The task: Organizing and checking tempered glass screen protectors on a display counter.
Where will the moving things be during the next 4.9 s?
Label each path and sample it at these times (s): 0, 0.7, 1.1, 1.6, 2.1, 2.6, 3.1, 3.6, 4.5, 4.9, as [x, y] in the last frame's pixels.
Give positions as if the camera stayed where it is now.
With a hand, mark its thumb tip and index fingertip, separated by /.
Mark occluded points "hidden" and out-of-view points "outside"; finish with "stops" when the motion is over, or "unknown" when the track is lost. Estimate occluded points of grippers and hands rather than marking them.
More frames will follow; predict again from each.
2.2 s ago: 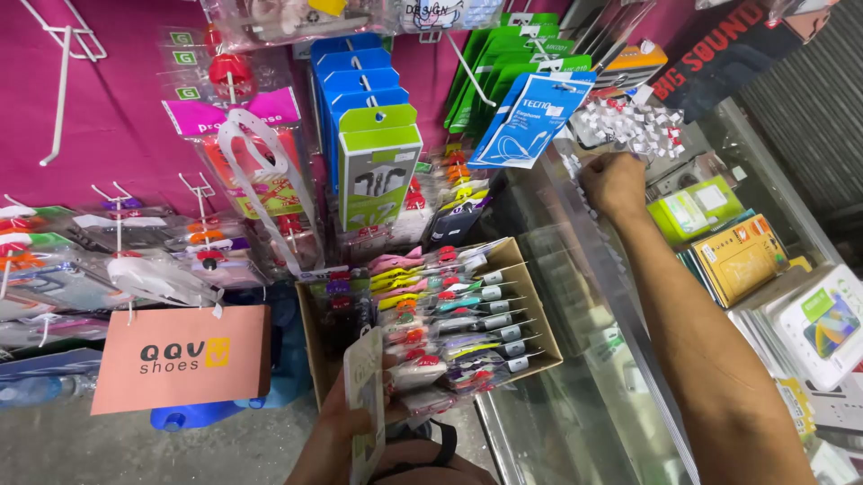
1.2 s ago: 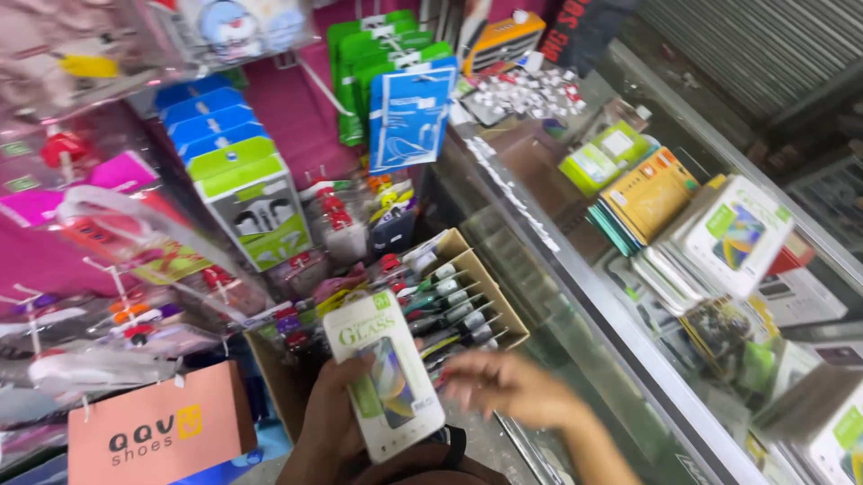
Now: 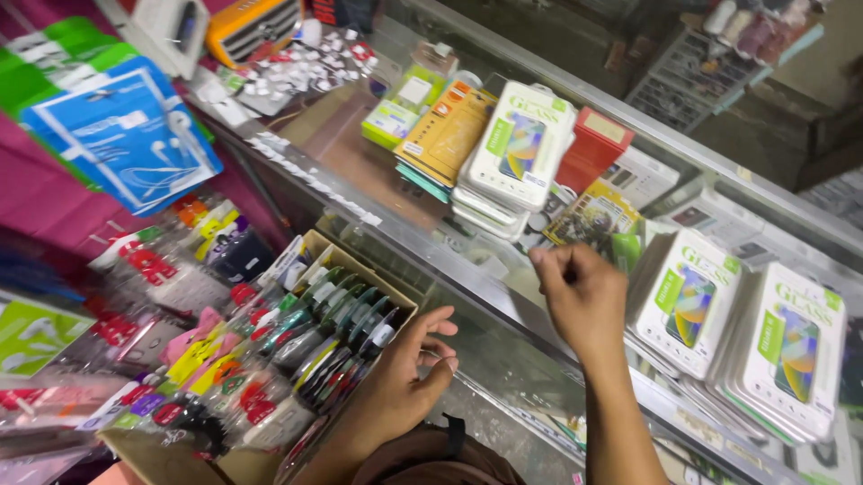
tempered glass screen protector pack: [685, 302] [592, 330] [466, 356] [316, 386] [229, 418] [188, 412] [186, 410] [210, 407] [223, 419] [220, 416]
left hand: [452, 366]/[451, 311] [560, 336]/[585, 317] [452, 399]/[472, 353] [302, 475]/[279, 394] outside/[188, 433] outside/[156, 420] outside/[145, 415] outside/[160, 418] outside/[170, 428] outside/[189, 418]
right hand: [538, 252]/[546, 271] [558, 410]/[565, 366] [481, 389]/[477, 378] [306, 396]/[298, 387] [199, 433]/[192, 432] [162, 421]/[153, 416] [162, 419]/[150, 414] [199, 412]/[188, 412] [214, 421]/[204, 417] [203, 427]/[191, 419]

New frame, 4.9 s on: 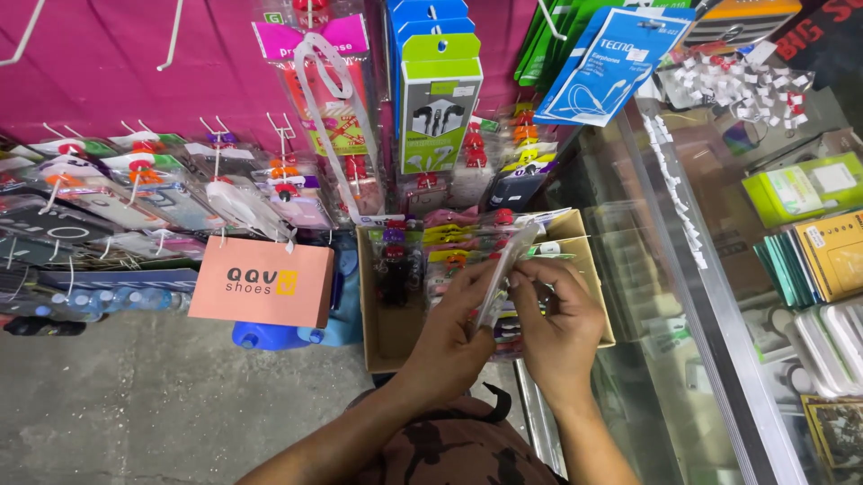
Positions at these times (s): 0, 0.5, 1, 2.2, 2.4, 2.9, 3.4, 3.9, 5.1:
tempered glass screen protector pack: [503, 278] [498, 283] [492, 276] [488, 272] [489, 274] [483, 288] [440, 302] [415, 300] [445, 313]
left hand: [481, 334]/[513, 264] [473, 340]/[512, 264] [469, 329]/[495, 264] [468, 327]/[491, 267] [474, 322]/[492, 266] [474, 322]/[489, 267] [437, 325]/[446, 281] [414, 320]/[418, 278] [436, 329]/[440, 283]
right hand: [517, 278]/[519, 266] [512, 274]/[516, 277] [503, 272]/[503, 267] [502, 263]/[501, 263] [508, 261]/[506, 264] [540, 258]/[527, 258] [698, 182]/[697, 185] [687, 138]/[690, 141] [708, 165]/[720, 134]

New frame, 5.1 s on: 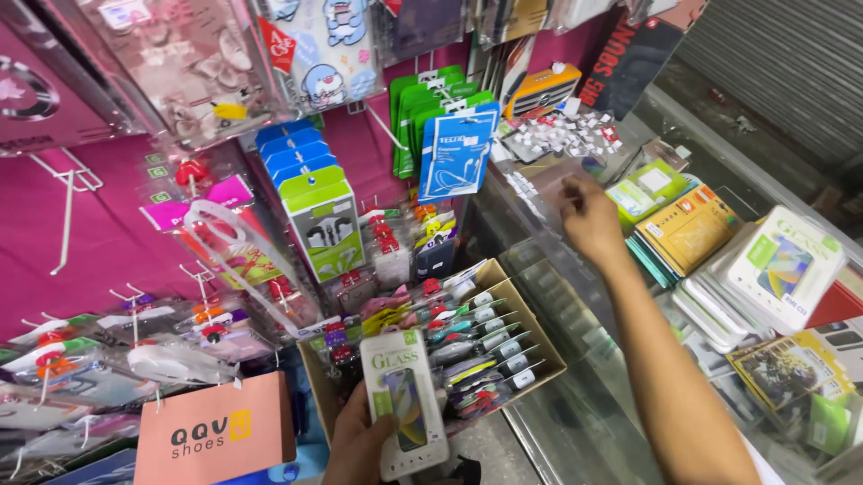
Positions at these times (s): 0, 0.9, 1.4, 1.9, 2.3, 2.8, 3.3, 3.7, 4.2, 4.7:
tempered glass screen protector pack: [403, 403] [778, 394] [765, 409] stops
tempered glass screen protector pack: hidden outside outside outside [709, 446] [515, 428] [413, 408] [397, 411] [397, 409] [403, 405]
left hand: [396, 423]/[389, 374] [575, 452]/[591, 412] [599, 454]/[615, 435] outside/[640, 477] [656, 432]/[685, 441] [512, 459]/[546, 393] [423, 448]/[448, 371] [409, 447]/[434, 370] [409, 438]/[431, 368] [413, 440]/[437, 353]
right hand: [568, 205]/[567, 180] [790, 445]/[775, 422] [759, 480]/[834, 472] outside outside [548, 419]/[548, 405] [433, 374]/[434, 363] [418, 370]/[418, 361] stops

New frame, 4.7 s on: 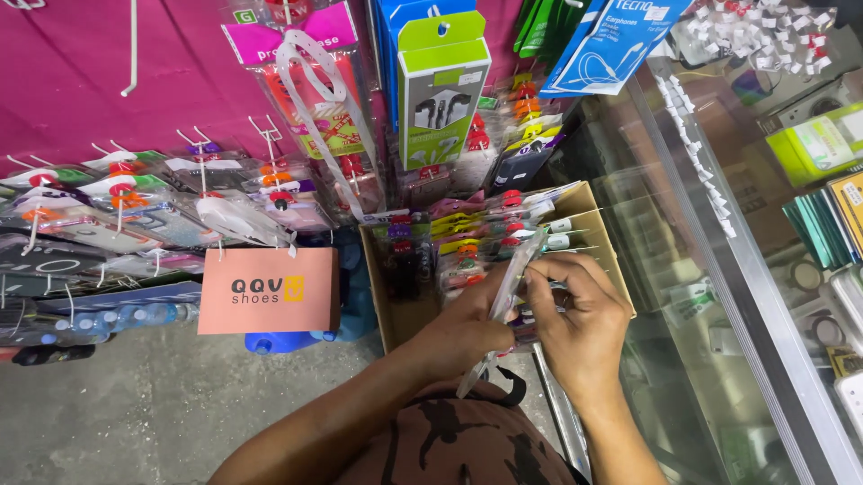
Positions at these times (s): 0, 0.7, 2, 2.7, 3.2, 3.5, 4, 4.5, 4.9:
tempered glass screen protector pack: [503, 307] [508, 310] [509, 313] [507, 321] [507, 323] [506, 320] [503, 322] [501, 322] [485, 324]
left hand: [504, 343]/[540, 262] [510, 342]/[548, 253] [518, 345]/[549, 259] [507, 358]/[539, 276] [508, 357]/[542, 296] [507, 356]/[539, 299] [503, 357]/[539, 296] [498, 344]/[531, 292] [479, 324]/[499, 299]
right hand: [533, 273]/[535, 263] [543, 278]/[541, 267] [539, 278]/[541, 272] [532, 286]/[536, 277] [539, 276]/[539, 277] [527, 281]/[533, 272] [540, 277]/[541, 276] [558, 280]/[548, 274] [668, 236]/[658, 235]

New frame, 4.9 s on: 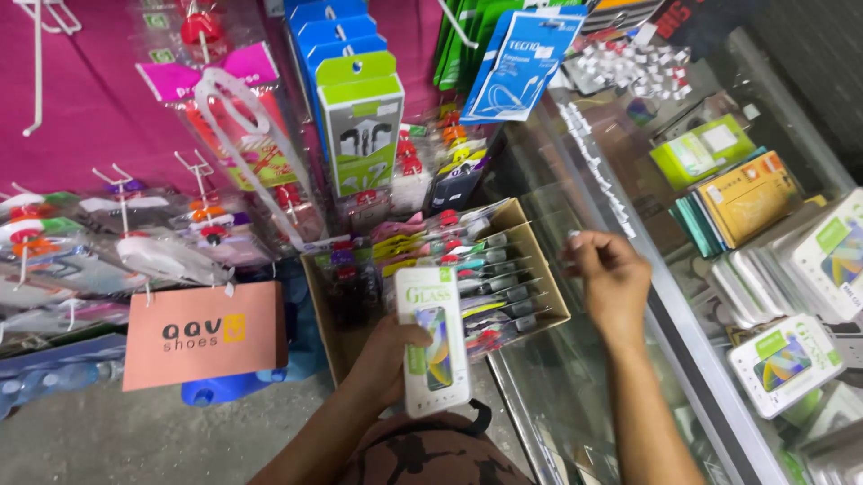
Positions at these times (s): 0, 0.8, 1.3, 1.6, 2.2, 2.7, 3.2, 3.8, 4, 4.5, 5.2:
tempered glass screen protector pack: [431, 339] [409, 332] [413, 329] [420, 331] [491, 359] [707, 388] [765, 353] [761, 360] stops
tempered glass screen protector pack: hidden hidden hidden hidden outside outside outside outside [769, 447] [697, 353] [504, 312]
left hand: [425, 340]/[443, 314] [401, 335]/[426, 298] [404, 332]/[428, 302] [411, 334]/[434, 307] [510, 339]/[522, 316] [669, 431]/[712, 374] [702, 413]/[753, 377] [741, 446]/[756, 440] [743, 435]/[766, 459] [625, 405]/[701, 359] [485, 343]/[533, 261]
right hand: [582, 240]/[574, 240] [605, 133]/[608, 133] [603, 140]/[604, 134] [606, 145]/[607, 122] [533, 395]/[517, 403] [713, 439]/[705, 416] [762, 464]/[803, 456] outside outside/[727, 484] [673, 447]/[685, 442] [551, 337]/[563, 322]

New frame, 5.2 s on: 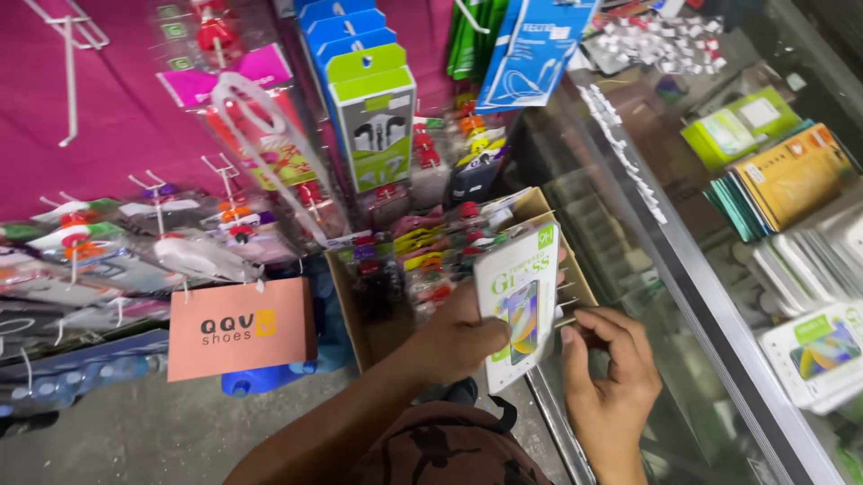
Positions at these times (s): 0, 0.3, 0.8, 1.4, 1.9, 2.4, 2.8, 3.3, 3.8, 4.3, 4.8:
tempered glass screen protector pack: [519, 304] [486, 285] [470, 286] [458, 289] [455, 293] [453, 309] [452, 309] [448, 314] [450, 312] [447, 318] [441, 322]
left hand: [502, 335]/[548, 254] [488, 337]/[501, 235] [465, 345]/[477, 229] [466, 342]/[467, 231] [456, 347]/[465, 234] [472, 347]/[472, 243] [469, 349]/[470, 241] [461, 352]/[468, 244] [467, 342]/[470, 243] [467, 352]/[472, 249] [455, 355]/[469, 257]
right hand: [570, 329]/[581, 314] [506, 307]/[507, 291] [479, 299]/[483, 285] [476, 292]/[477, 281] [469, 297]/[471, 286] [474, 302]/[473, 292] [467, 302]/[464, 290] [468, 301]/[465, 288] [466, 300]/[468, 292] [464, 301]/[464, 291] [457, 303]/[458, 294]

